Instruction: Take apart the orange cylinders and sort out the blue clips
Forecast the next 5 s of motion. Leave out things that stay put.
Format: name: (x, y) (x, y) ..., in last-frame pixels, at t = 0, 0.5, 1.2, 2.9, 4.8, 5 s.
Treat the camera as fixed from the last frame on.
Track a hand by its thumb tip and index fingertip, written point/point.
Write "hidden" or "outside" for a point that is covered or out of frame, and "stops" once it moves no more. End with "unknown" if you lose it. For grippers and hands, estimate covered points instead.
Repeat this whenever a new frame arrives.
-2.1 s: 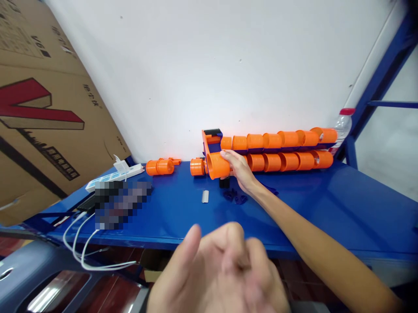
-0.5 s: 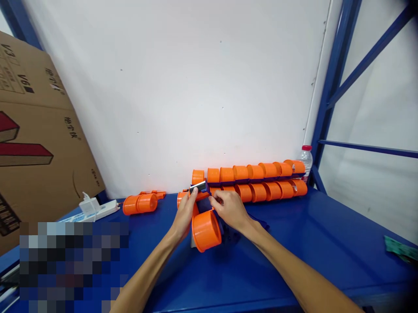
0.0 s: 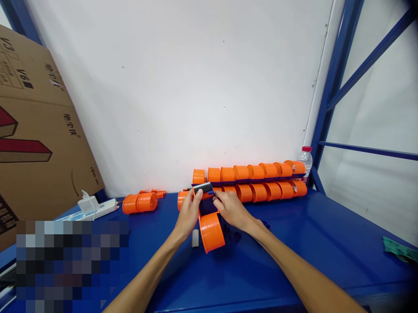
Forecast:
orange cylinder dispenser: (210, 228) (211, 228) (192, 217) (197, 222) (188, 215) (187, 216)
dark blue sheet: (226, 226) (229, 229) (234, 204) (261, 213) (269, 218) (269, 218)
small blue clip: hidden hidden (186, 180) (195, 185) (228, 183) (230, 199)
black roller: (203, 188) (202, 188) (181, 186) (189, 187) (187, 185) (184, 186)
left hand: (202, 189)/(206, 189) (200, 190)/(205, 190) (181, 183)/(196, 186) (188, 186)/(195, 194) (186, 182)/(190, 186) (182, 186)/(189, 188)
right hand: (215, 199)/(217, 207) (214, 198)/(217, 207) (233, 186)/(235, 194) (267, 229)/(269, 222) (229, 181)/(235, 190) (233, 200)/(233, 196)

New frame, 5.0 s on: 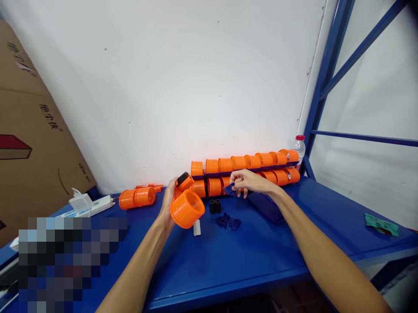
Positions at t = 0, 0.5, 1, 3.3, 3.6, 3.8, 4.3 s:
orange cylinder dispenser: (187, 207) (191, 210) (191, 209) hidden (199, 223) (202, 228) (181, 201)
small blue clip: (229, 189) (237, 212) (234, 219) stops
black roller: (183, 178) (186, 179) (187, 180) hidden (204, 185) (207, 188) (231, 190)
right hand: (232, 189)/(231, 185) (237, 208)/(234, 211) (236, 209)/(231, 211) unknown

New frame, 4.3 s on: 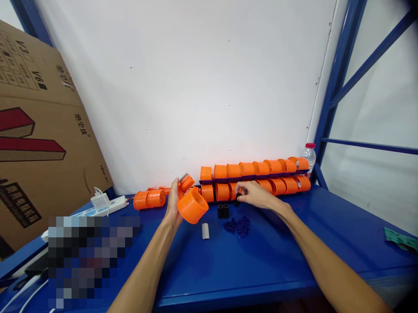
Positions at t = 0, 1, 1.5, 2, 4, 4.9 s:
orange cylinder dispenser: (192, 203) (201, 210) (196, 213) (183, 214) (187, 210) (156, 200)
black roller: (239, 195) (229, 211) stops
left hand: (180, 178)/(189, 183) (189, 177)/(192, 190) (178, 176)/(184, 189) (184, 177)/(185, 193) (176, 176)/(180, 190) (121, 203)/(124, 202)
right hand: (239, 198)/(236, 195) (230, 202)/(219, 186) (208, 219)/(191, 203) (199, 194)/(202, 196) (198, 221)/(177, 205) (171, 206)/(167, 192)

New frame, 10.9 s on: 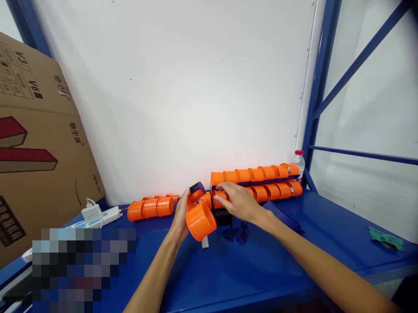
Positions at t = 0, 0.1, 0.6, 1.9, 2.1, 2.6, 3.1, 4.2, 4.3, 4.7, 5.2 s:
orange cylinder dispenser: (200, 217) (203, 224) (201, 232) (196, 222) (197, 223) (197, 222) (198, 226) (199, 220) stops
small blue clip: (200, 186) (206, 189) (218, 195) (246, 235) (249, 238) (248, 220) (257, 233) stops
black roller: (195, 188) (200, 191) (205, 197) (195, 192) (195, 191) (195, 191) (200, 194) (241, 208) (239, 213) (236, 215) (236, 219)
left hand: (194, 189)/(199, 195) (198, 190)/(201, 198) (202, 192)/(201, 202) (190, 191)/(198, 195) (191, 191)/(199, 195) (191, 191)/(198, 195) (197, 191)/(199, 200) (191, 190)/(198, 196) stops
right hand: (218, 197)/(218, 192) (206, 197)/(209, 192) (219, 196)/(218, 197) (249, 242)/(249, 237) (253, 242)/(253, 240) (246, 219)/(248, 218) (252, 220)/(248, 219) (243, 209)/(241, 206) (242, 216)/(239, 212) (239, 225)/(234, 217) (235, 210)/(230, 201)

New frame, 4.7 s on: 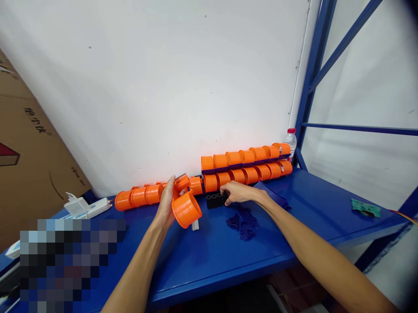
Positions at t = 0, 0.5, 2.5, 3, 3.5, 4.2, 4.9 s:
orange cylinder dispenser: (186, 206) (188, 207) (177, 201) (131, 165) (124, 185) stops
left hand: (177, 176)/(185, 182) (178, 175)/(183, 186) (157, 177)/(161, 188) (181, 187)/(183, 193) (193, 197)/(195, 194) unknown
right hand: (228, 207)/(223, 199) (223, 193)/(218, 185) (193, 215)/(177, 199) (133, 176)/(133, 157) (124, 190)/(126, 180) (123, 188)/(123, 174) (201, 225)/(197, 215)

